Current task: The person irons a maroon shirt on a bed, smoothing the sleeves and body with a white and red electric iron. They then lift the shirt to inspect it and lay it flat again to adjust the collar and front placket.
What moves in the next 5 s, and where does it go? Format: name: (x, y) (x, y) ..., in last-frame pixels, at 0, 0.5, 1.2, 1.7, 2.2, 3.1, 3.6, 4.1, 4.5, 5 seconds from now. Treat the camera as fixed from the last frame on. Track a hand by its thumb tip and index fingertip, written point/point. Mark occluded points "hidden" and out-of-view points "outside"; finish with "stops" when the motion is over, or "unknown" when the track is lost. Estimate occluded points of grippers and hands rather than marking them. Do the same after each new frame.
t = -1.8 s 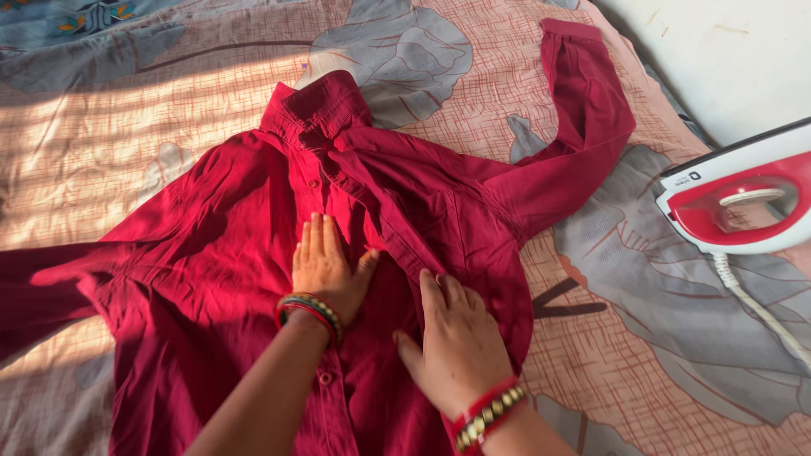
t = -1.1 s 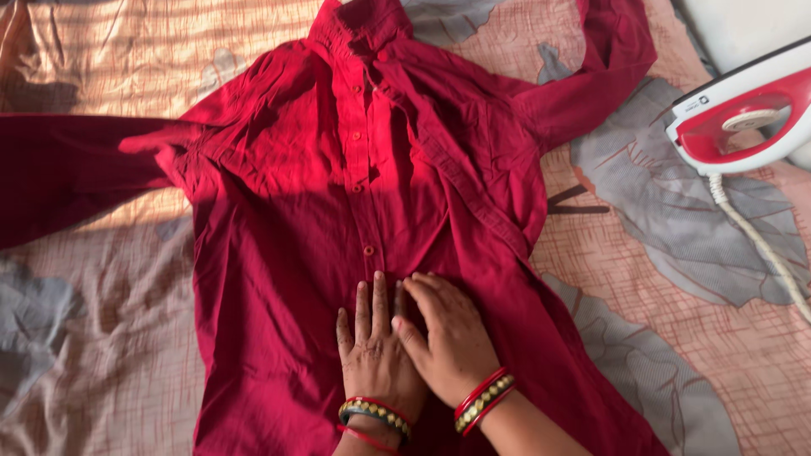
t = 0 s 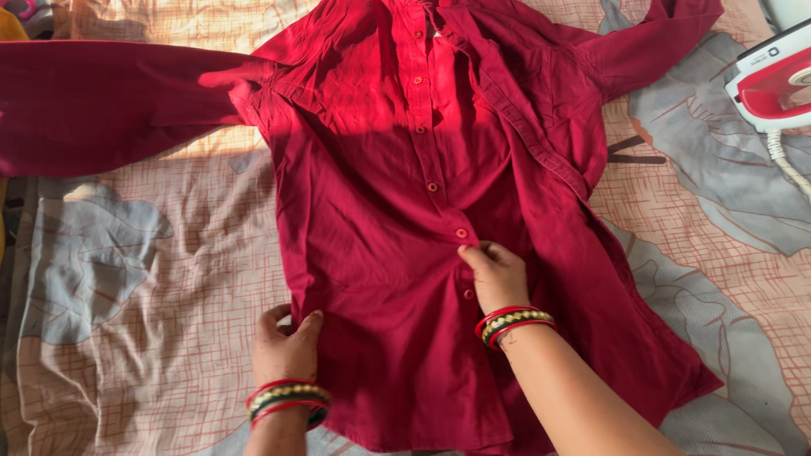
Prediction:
maroon button-up shirt: (431, 175) (432, 182) (429, 204) (433, 207) (437, 212) (437, 219) (440, 225) (440, 234) (443, 244) (438, 250)
left hand: (316, 315)/(284, 312) (355, 432)/(301, 351) (353, 390)/(332, 342) (383, 374)/(343, 334) (353, 354)/(326, 325) (255, 431)/(264, 405) (257, 439)/(259, 426) outside/(251, 450) outside/(315, 437) outside/(212, 431)
right hand: (461, 248)/(458, 252) (429, 342)/(441, 326) (452, 351)/(442, 342) (464, 355)/(451, 355) (473, 346)/(458, 343) outside/(486, 406) outside/(548, 435) outside (538, 424)/(557, 385) outside/(536, 413)

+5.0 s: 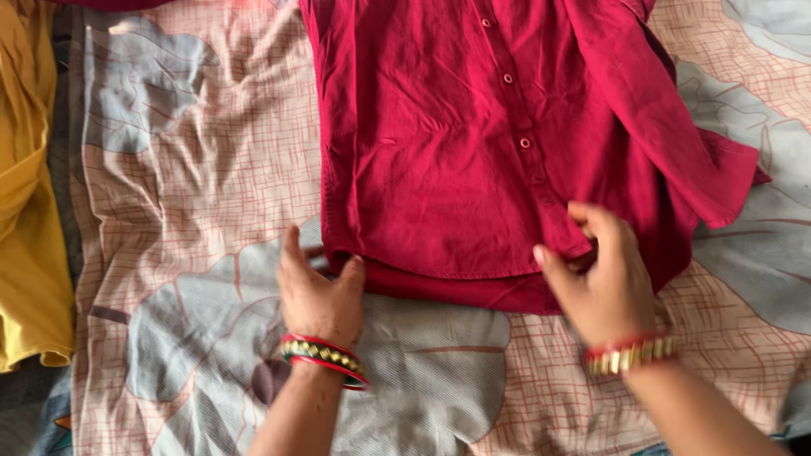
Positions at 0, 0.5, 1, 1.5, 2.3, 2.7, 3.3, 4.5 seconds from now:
maroon button-up shirt: (492, 44) (495, 55) (500, 59) (507, 70) (492, 44) (496, 25) (493, 15) (481, 85)
left hand: (354, 257)/(290, 226) (407, 288)/(394, 288) (376, 261)/(391, 237) (344, 271)/(350, 255) (403, 267)/(401, 267) (399, 197)/(346, 167) (322, 144)/(309, 156) (331, 61)/(314, 67)
right hand: (537, 255)/(573, 206) (553, 308)/(522, 290) (539, 221)/(574, 181) (561, 235)/(568, 192) (543, 252)/(562, 191) (474, 184)/(514, 140) (514, 107)/(543, 96) (485, 39)/(504, 38)

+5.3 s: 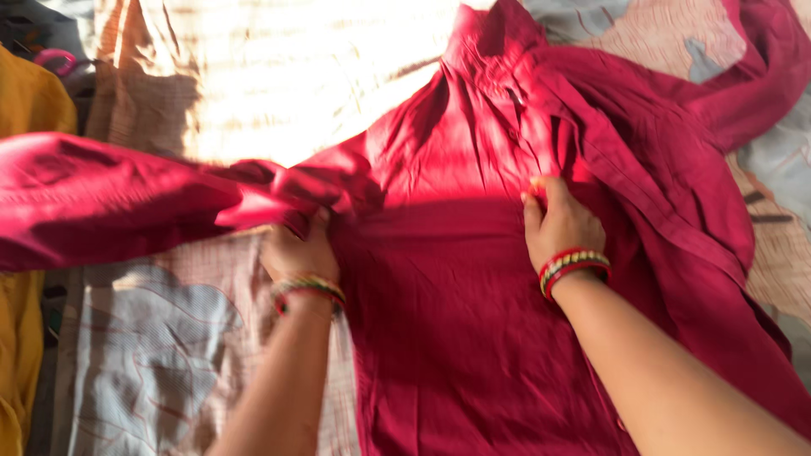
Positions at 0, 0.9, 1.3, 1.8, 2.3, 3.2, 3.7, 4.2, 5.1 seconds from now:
maroon button-up shirt: (539, 310) (538, 305) (529, 284) (525, 266) (526, 263) (497, 237) (523, 217) stops
left hand: (326, 213)/(309, 223) (316, 221)/(306, 246) (314, 224)/(304, 248) (404, 139)/(389, 106) (387, 119)/(355, 121) (392, 123)/(372, 121) (410, 129)/(399, 136) (416, 137)/(398, 137) (367, 91)/(346, 82)
right hand: (528, 195)/(543, 184) (408, 200)/(417, 148) (426, 145)/(438, 99) (437, 135)/(436, 94) (432, 134)/(440, 91) (439, 133)/(442, 99) (454, 67)/(471, 20) (451, 50)/(468, 64) (449, 33)/(466, 20)

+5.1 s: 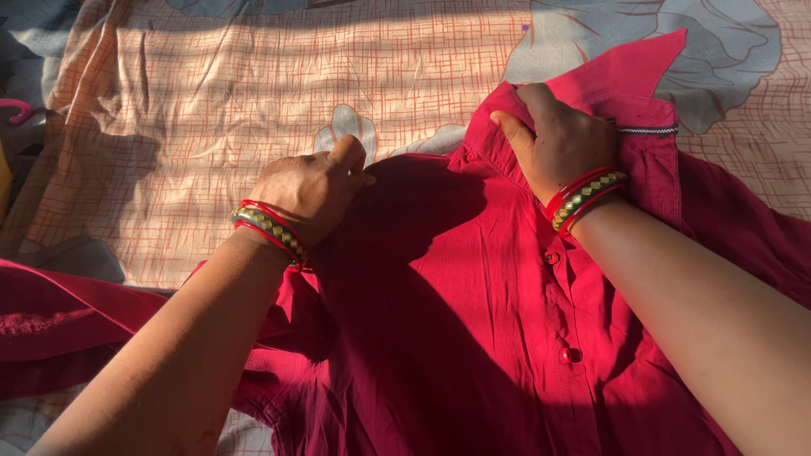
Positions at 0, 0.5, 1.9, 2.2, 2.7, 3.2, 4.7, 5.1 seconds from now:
maroon button-up shirt: (577, 412) (564, 416) outside outside outside outside outside outside
left hand: (373, 184)/(348, 169) (374, 209)/(363, 205) (416, 231)/(369, 192) (409, 224)/(405, 183) (413, 230)/(412, 175) (435, 329)/(396, 270) (482, 241)/(420, 187) (379, 211)/(366, 153)
right hand: (494, 117)/(521, 99) (445, 179)/(480, 94) (436, 203)/(450, 150) (413, 230)/(404, 182) (436, 240)/(418, 193) (530, 216)/(571, 186) (528, 162)/(544, 161) (435, 228)/(422, 191)

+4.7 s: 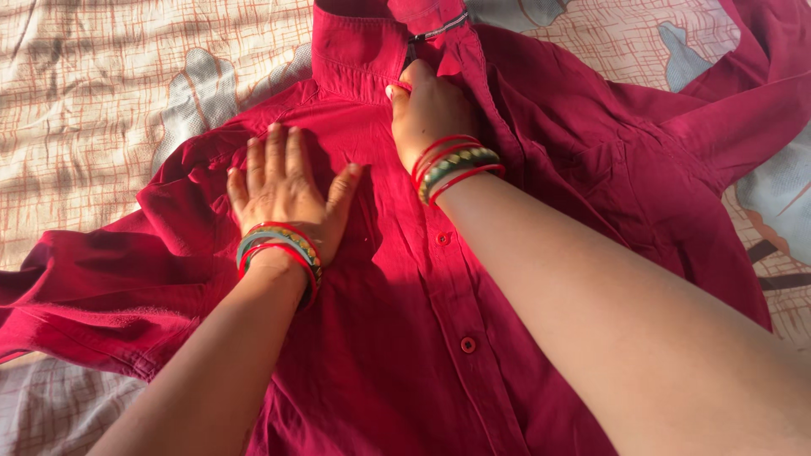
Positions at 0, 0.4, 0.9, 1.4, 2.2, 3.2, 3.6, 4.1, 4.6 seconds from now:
maroon button-up shirt: (488, 399) (491, 403) (509, 433) (502, 425) (495, 403) (504, 439) (512, 417) outside (496, 435)
left hand: (356, 167)/(287, 125) (242, 152)/(213, 90) (230, 146)/(233, 152) (308, 181)/(314, 151) (301, 180)/(261, 133) (269, 347)/(220, 307) (205, 318)/(192, 352) (180, 343)/(145, 373) (204, 437)/(175, 438)
right hand: (390, 86)/(408, 85) (305, 161)/(284, 124) (285, 186)/(283, 122) (323, 162)/(293, 103) (295, 166)/(279, 117) (377, 242)/(404, 176) (429, 221)/(465, 197) (436, 251)/(450, 209) (447, 329)/(474, 286)

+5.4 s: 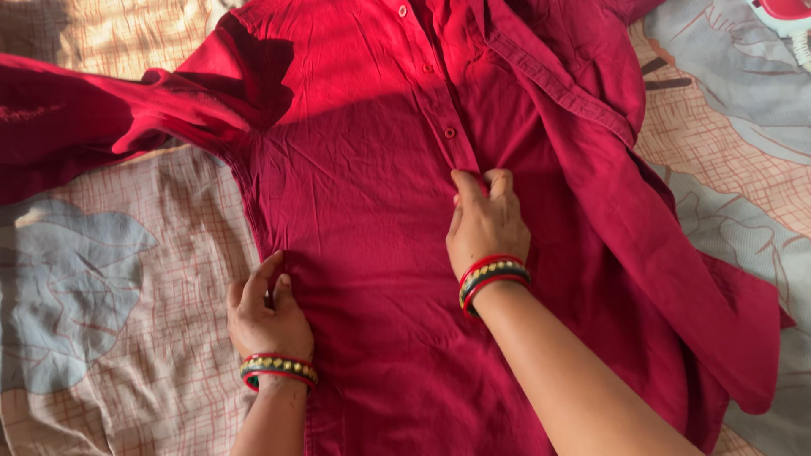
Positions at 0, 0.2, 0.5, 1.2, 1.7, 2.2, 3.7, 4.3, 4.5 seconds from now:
maroon button-up shirt: (463, 184) (467, 175) (471, 190) (480, 222) (497, 245) (504, 235) (523, 195) (540, 211) (536, 215)
left hand: (285, 280)/(273, 255) (275, 278)/(275, 249) (296, 311)/(278, 284) (290, 422)/(282, 381) outside (623, 423)/(567, 339) (683, 372)/(698, 350) outside/(698, 417) (675, 432)/(673, 418)
right hand: (455, 202)/(457, 174) (456, 205)/(462, 171) (456, 265)/(479, 232) (519, 391)/(524, 349) outside/(596, 411) (689, 395)/outside outside (807, 328)/outside (710, 334)/(744, 285)

